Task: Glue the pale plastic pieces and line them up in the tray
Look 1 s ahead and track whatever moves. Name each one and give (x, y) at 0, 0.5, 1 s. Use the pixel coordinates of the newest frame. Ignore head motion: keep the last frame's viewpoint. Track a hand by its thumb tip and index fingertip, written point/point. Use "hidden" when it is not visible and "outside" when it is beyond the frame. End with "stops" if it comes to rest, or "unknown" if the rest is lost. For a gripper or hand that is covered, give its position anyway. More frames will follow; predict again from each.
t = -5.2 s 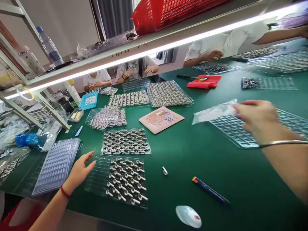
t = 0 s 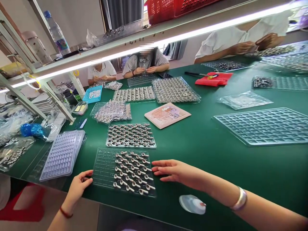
clear tray half filled with pale pieces: (124, 171) (125, 170) (165, 145)
left hand: (94, 179)/(94, 172) (94, 182)/(94, 173) (131, 156)/(128, 148)
right hand: (157, 169)/(151, 165) (158, 166)/(152, 161) (201, 142)/(195, 138)

